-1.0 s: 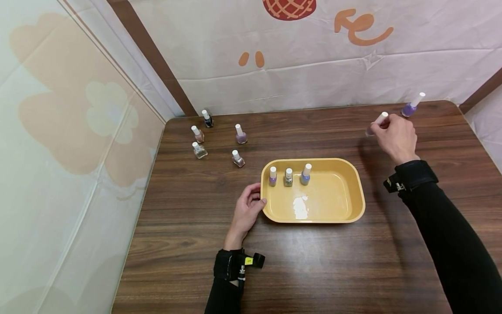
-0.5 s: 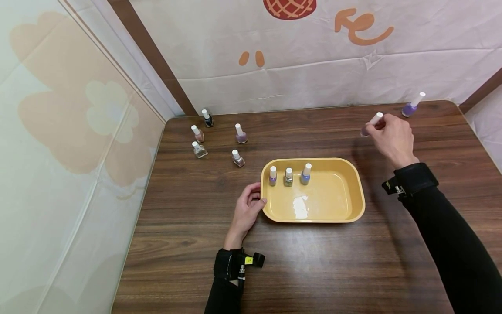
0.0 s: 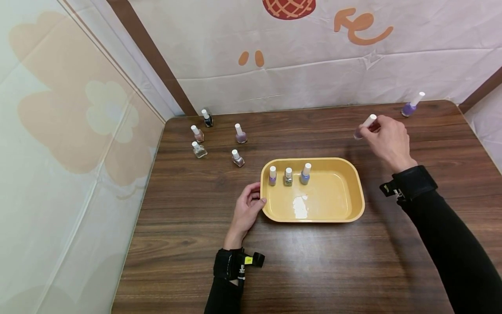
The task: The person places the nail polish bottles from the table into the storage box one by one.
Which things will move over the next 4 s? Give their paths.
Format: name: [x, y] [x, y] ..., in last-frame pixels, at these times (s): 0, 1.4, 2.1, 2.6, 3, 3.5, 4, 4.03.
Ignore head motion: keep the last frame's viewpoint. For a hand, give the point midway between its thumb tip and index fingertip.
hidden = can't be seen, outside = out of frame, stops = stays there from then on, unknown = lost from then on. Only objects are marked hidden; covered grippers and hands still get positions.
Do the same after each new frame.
mauve pink nail polish bottle: [365, 127] [347, 136] [339, 144] [335, 150] [332, 156] [329, 163] [326, 167] [326, 167]
right hand: [355, 129] [338, 139] [331, 147] [328, 154] [324, 160] [321, 166] [318, 170] [318, 170]

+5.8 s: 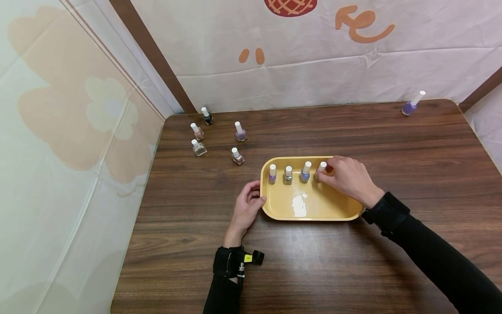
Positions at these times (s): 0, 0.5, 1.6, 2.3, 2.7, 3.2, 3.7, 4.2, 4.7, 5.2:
deep purple nail polish bottle: [413, 104] [413, 104] [413, 104] [413, 104] [414, 101] [415, 101] [415, 102] [417, 101] [425, 100] [422, 97]
right hand: [313, 174] [321, 165] [386, 126] [403, 113] [404, 106] [402, 105] [401, 106] [403, 105] [410, 103] [407, 100]

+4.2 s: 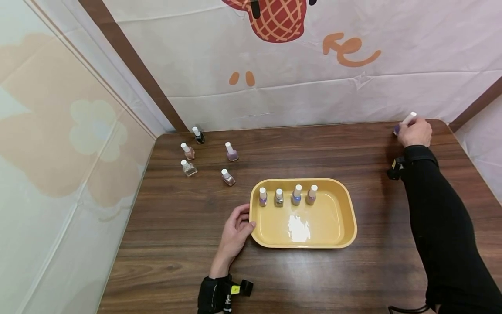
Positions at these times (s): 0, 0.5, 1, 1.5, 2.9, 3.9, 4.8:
deep purple nail polish bottle: [405, 124] [412, 122] [408, 120] [399, 122] [367, 141] [353, 158] [344, 172]
right hand: [393, 124] [399, 122] [396, 120] [387, 122] [357, 141] [344, 159] [335, 173]

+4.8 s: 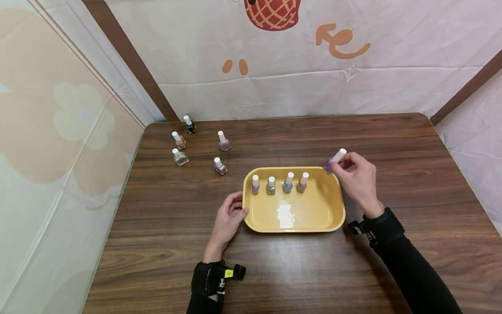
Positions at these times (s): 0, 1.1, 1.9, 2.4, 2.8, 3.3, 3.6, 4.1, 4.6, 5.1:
deep purple nail polish bottle: [335, 160] [326, 174] [324, 178] [323, 179] stops
right hand: [326, 163] [318, 175] [316, 179] [315, 181] [314, 182] [314, 182] [315, 182] [322, 180] [323, 163] [314, 171]

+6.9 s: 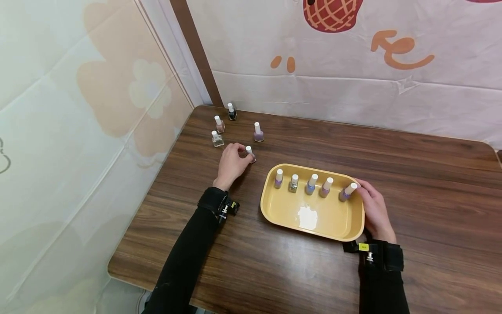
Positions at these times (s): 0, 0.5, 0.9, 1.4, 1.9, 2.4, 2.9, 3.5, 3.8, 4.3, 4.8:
pink glitter square nail polish bottle: [250, 154] [251, 154] [251, 153] [250, 155] [250, 155] [249, 156] [251, 155] [255, 158] [257, 162] [263, 169] [267, 176]
left hand: [238, 153] [239, 153] [239, 153] [239, 153] [239, 154] [238, 154] [240, 154] [245, 157] [247, 161] [253, 168] [258, 176]

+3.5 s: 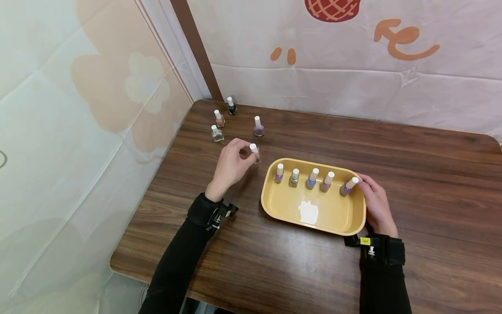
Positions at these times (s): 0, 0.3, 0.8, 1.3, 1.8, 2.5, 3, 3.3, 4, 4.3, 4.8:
pink glitter square nail polish bottle: [255, 153] [258, 157] [263, 164] [268, 171] [272, 179] [272, 186] [271, 190] [272, 191] [274, 195] stops
left hand: [245, 152] [247, 156] [253, 163] [258, 171] [261, 179] [262, 185] [262, 189] [262, 190] [264, 193] stops

